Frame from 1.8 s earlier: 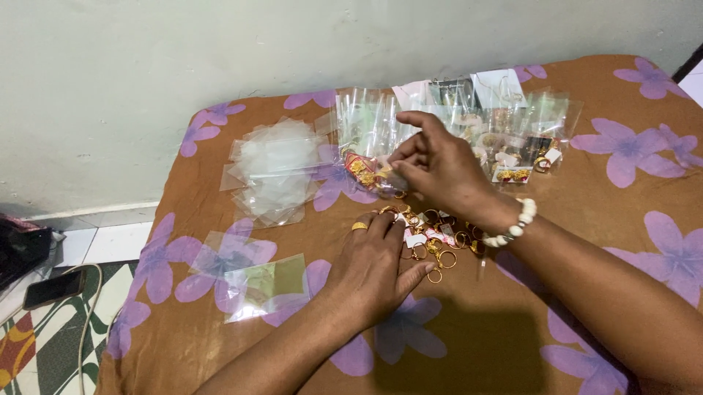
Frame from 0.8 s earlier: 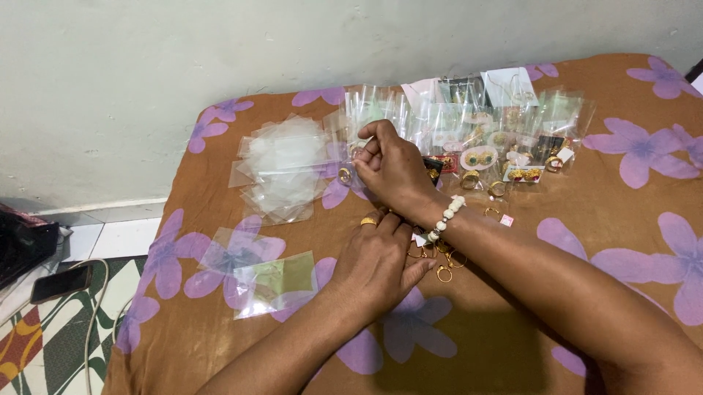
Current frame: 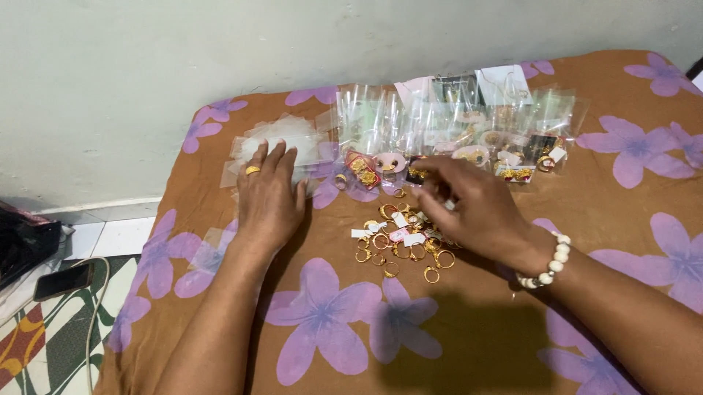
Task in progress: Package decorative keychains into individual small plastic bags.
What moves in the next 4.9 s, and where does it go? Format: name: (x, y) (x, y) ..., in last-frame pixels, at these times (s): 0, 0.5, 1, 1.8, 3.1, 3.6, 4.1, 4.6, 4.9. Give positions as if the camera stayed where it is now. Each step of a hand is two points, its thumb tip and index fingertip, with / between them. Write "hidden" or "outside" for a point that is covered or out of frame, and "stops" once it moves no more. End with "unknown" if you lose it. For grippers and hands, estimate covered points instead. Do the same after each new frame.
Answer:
small clear plastic bag: hidden hidden (273, 163) (395, 199) (407, 226) (421, 245) (417, 247) (424, 228) (409, 225)
left hand: (302, 184)/(293, 151) (299, 180)/(299, 173) (272, 148)/(274, 146) (383, 199)/(370, 179) (402, 221)/(403, 222) (412, 240)/(413, 242) (415, 243)/(412, 242) (412, 227)/(409, 227) (413, 236)/(416, 228)
right hand: (423, 192)/(414, 160) (397, 236)/(398, 228) (394, 235)/(395, 227) (419, 197)/(412, 188) (442, 216)/(428, 203) (448, 229)/(444, 205) (440, 233)/(434, 211) (450, 228)/(455, 212) (473, 224)/(432, 225)

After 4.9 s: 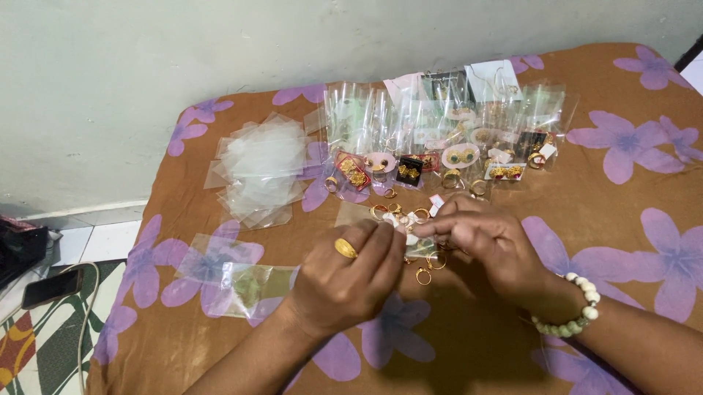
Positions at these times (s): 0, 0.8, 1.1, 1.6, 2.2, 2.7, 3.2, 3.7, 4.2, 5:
small clear plastic bag: (393, 230) (409, 218) (417, 210) (420, 209) (426, 226) (420, 237) (416, 233) (355, 183) (347, 180) (358, 188)
gold ring with white tag: hidden hidden hidden hidden hidden hidden hidden (378, 211) (376, 208) (425, 142)
left hand: (396, 243)/(400, 234) (388, 223)/(391, 216) (386, 218)/(386, 212) (393, 226)/(390, 186) (384, 211)/(393, 202) (393, 223)/(394, 206) (389, 223)/(390, 212) (331, 173)/(355, 183) (322, 159)/(353, 183) (329, 167)/(371, 194)
right hand: (459, 229)/(418, 229) (432, 224)/(431, 209) (437, 221)/(438, 212) (434, 231)/(416, 225) (422, 262)/(402, 234) (419, 275)/(394, 250) (409, 268)/(390, 240) (421, 184)/(413, 170) (377, 211)/(367, 204) (433, 155)/(426, 132)

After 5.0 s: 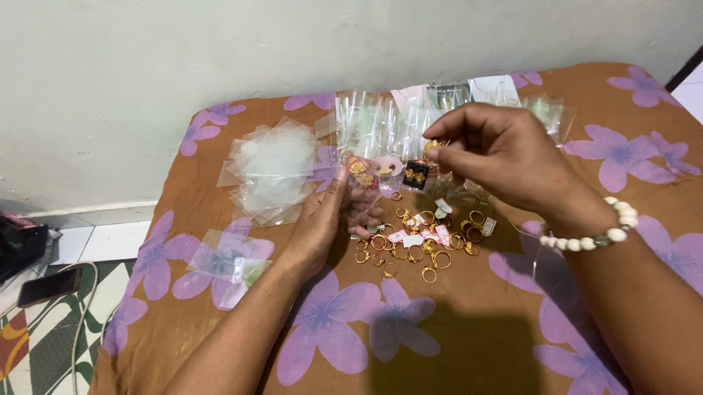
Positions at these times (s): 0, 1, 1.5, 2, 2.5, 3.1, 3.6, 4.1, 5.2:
small clear plastic bag: (366, 191) (391, 201) (396, 204) (408, 207) (406, 212) (408, 220) (405, 222) (402, 215) (400, 214)
gold ring with white tag: (433, 147) (414, 173) (415, 176) (414, 178) (398, 223) (397, 241) (401, 246) (400, 232) (396, 228)
left hand: (339, 170)/(377, 198) (366, 185)/(407, 224) (365, 186)/(404, 219) (414, 247)/(426, 244) (414, 243)/(426, 243) (417, 264)/(432, 259) (415, 266)/(425, 272) (410, 254)/(420, 246) (409, 247)/(405, 235)
right hand: (439, 160)/(433, 139) (416, 181)/(410, 162) (413, 179)/(414, 169) (414, 174)/(413, 172) (418, 223)/(408, 211) (425, 243)/(385, 233) (416, 254)/(391, 243) (409, 231)/(409, 226) (414, 226)/(400, 223)

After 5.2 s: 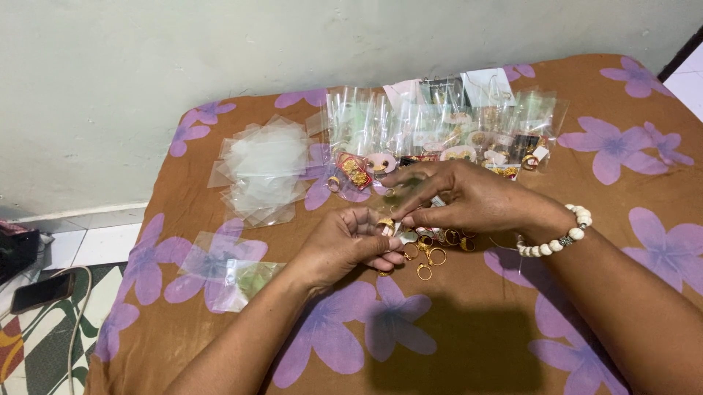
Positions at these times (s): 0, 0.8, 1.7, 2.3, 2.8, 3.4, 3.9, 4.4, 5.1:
small clear plastic bag: (390, 211) (383, 211) (375, 204) (420, 137) (401, 168) (386, 184) stops
gold ring with white tag: (387, 225) (376, 223) (400, 177) (416, 147) (398, 174) (383, 191) stops
pile of gold rings with tags: (426, 242) (426, 242) (426, 242) (426, 242) (426, 242) (426, 242) (407, 243) (425, 245) (409, 246)
left hand: (401, 244)/(396, 232) (389, 227)/(386, 218) (376, 200)/(373, 194) (408, 236)/(397, 193) (425, 259)/(401, 218) (419, 273)/(406, 240) (413, 277)/(403, 244) (395, 250)/(397, 227) (395, 242)/(397, 222)
right hand: (404, 223)/(390, 220) (398, 207)/(391, 202) (384, 199)/(377, 191) (434, 140)/(434, 131) (415, 162)/(410, 143) (417, 164)/(420, 118) (427, 251)/(412, 243) (427, 248)/(414, 234) (414, 229)/(407, 219)

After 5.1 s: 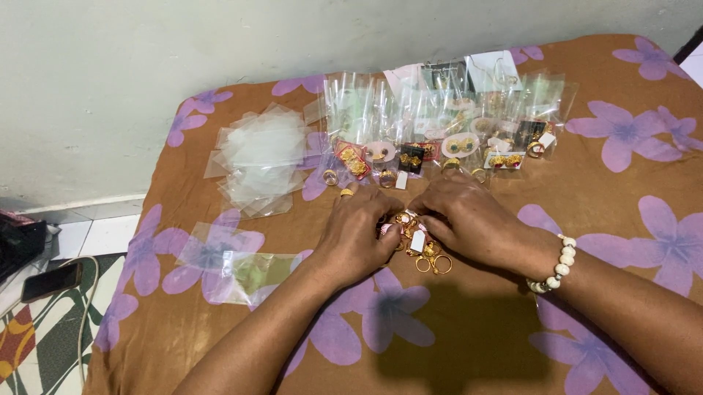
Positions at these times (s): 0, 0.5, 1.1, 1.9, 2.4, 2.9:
pile of gold rings with tags: (413, 233) (411, 229) (410, 228) (393, 230) stops
small clear plastic bag: hidden hidden hidden (271, 177) (303, 164) (406, 226)
left hand: (399, 230)/(401, 210) (396, 230)/(389, 219) (390, 217)/(390, 208) (280, 169)/(276, 173) (301, 149)/(304, 145) (393, 234)/(397, 216)
right hand: (419, 217)/(411, 207) (422, 222)/(418, 214) (426, 225)/(415, 221) (422, 228)/(410, 221) (421, 217)/(404, 193) (424, 225)/(421, 175)

